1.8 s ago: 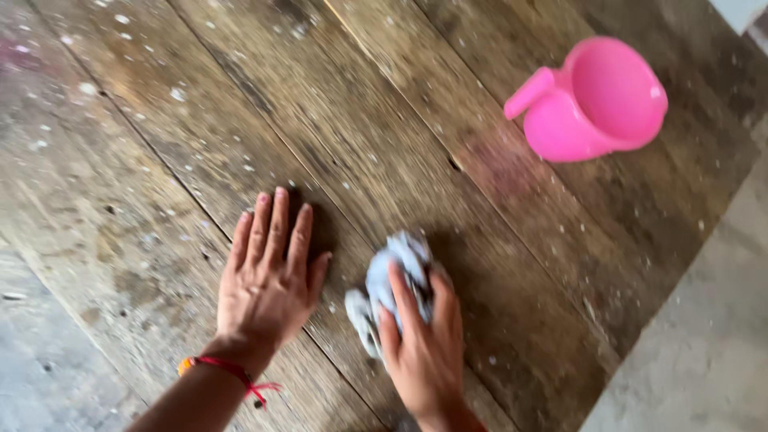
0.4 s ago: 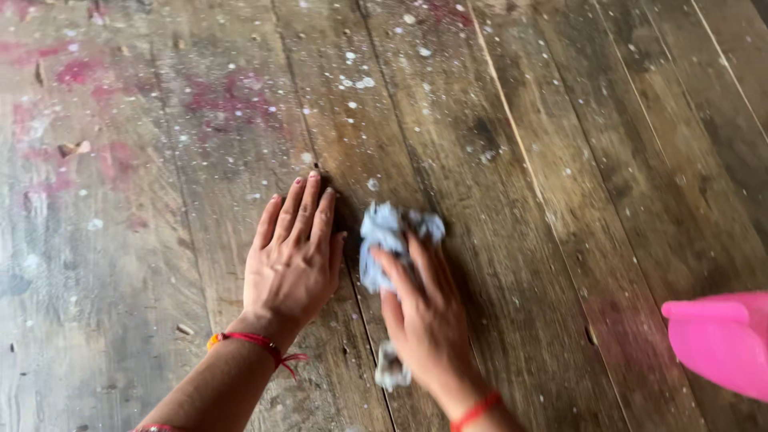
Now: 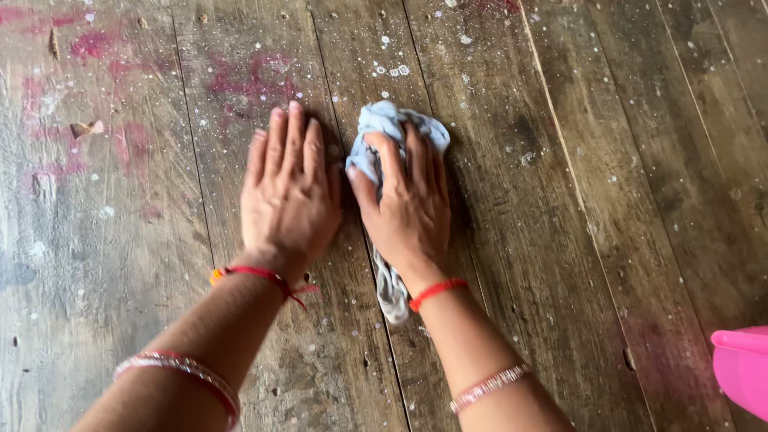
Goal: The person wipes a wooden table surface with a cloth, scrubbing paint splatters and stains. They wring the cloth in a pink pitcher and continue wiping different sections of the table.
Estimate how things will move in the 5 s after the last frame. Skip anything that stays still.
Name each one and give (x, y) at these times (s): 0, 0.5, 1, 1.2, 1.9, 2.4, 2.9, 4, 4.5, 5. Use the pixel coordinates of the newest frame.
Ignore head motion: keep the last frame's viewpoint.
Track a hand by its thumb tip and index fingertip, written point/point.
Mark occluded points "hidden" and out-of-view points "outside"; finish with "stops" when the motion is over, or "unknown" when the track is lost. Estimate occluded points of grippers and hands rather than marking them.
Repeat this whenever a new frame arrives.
light blue cloth: (390, 150) (380, 178) (381, 181) (373, 124) (387, 122) (386, 132) (385, 49) (376, 19) (337, 55) (401, 55)
left hand: (335, 162)/(310, 113) (317, 149)/(297, 102) (318, 145)/(288, 92) (320, 138)/(294, 88) (327, 120)/(301, 66) (322, 115)/(288, 64) (321, 110)/(290, 62) (320, 105)/(288, 59) (316, 112)/(289, 62) (324, 102)/(280, 57)
right hand: (357, 171)/(375, 141) (359, 204)/(381, 167) (358, 206)/(380, 193) (353, 139)/(374, 133) (367, 141)/(398, 112) (368, 153)/(397, 114) (364, 64)/(389, 28) (343, 26)/outside (321, 79)/(325, 35) (375, 55)/(412, 41)

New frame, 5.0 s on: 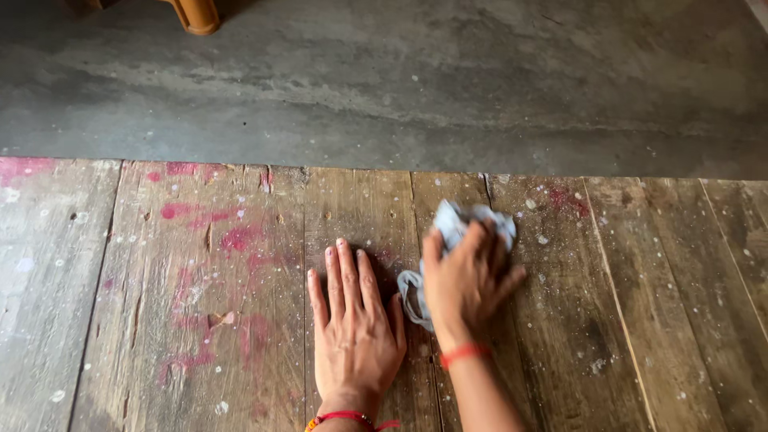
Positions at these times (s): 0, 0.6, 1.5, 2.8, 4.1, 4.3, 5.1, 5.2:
light blue cloth: (463, 234) (422, 259) (412, 206) (446, 201) (433, 191) (431, 216) (439, 257) (439, 259)
left hand: (394, 294)/(355, 250) (391, 294)/(351, 251) (362, 287)/(353, 253) (402, 284)/(371, 233) stops
right hand: (439, 236)/(473, 219) (402, 282)/(414, 239) (387, 215)/(411, 189) (423, 196)/(440, 165) (414, 201)/(425, 171) (415, 237)/(422, 207) (423, 280)/(433, 244) (422, 275)/(433, 239)

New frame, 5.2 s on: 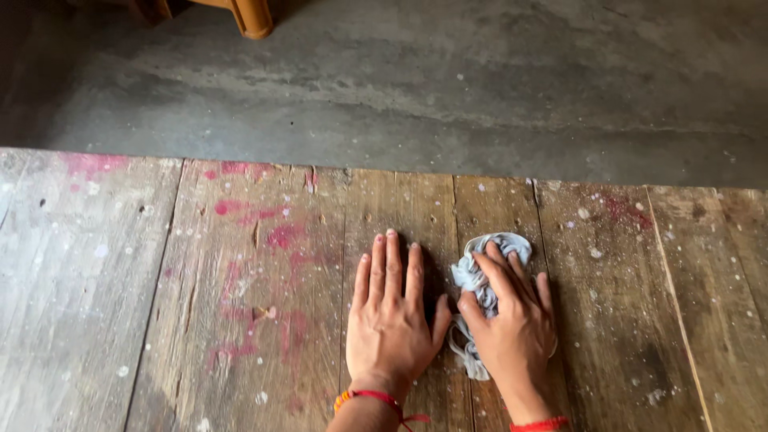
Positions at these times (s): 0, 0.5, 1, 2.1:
light blue cloth: (486, 274) (484, 276) (470, 227) (453, 211)
left hand: (444, 298)/(408, 242) (431, 289)/(397, 237) (430, 298)/(394, 245) (399, 278)/(382, 230)
right hand: (468, 290)/(480, 252) (466, 305)/(484, 267) (455, 243)/(476, 204) (438, 222)/(452, 186)

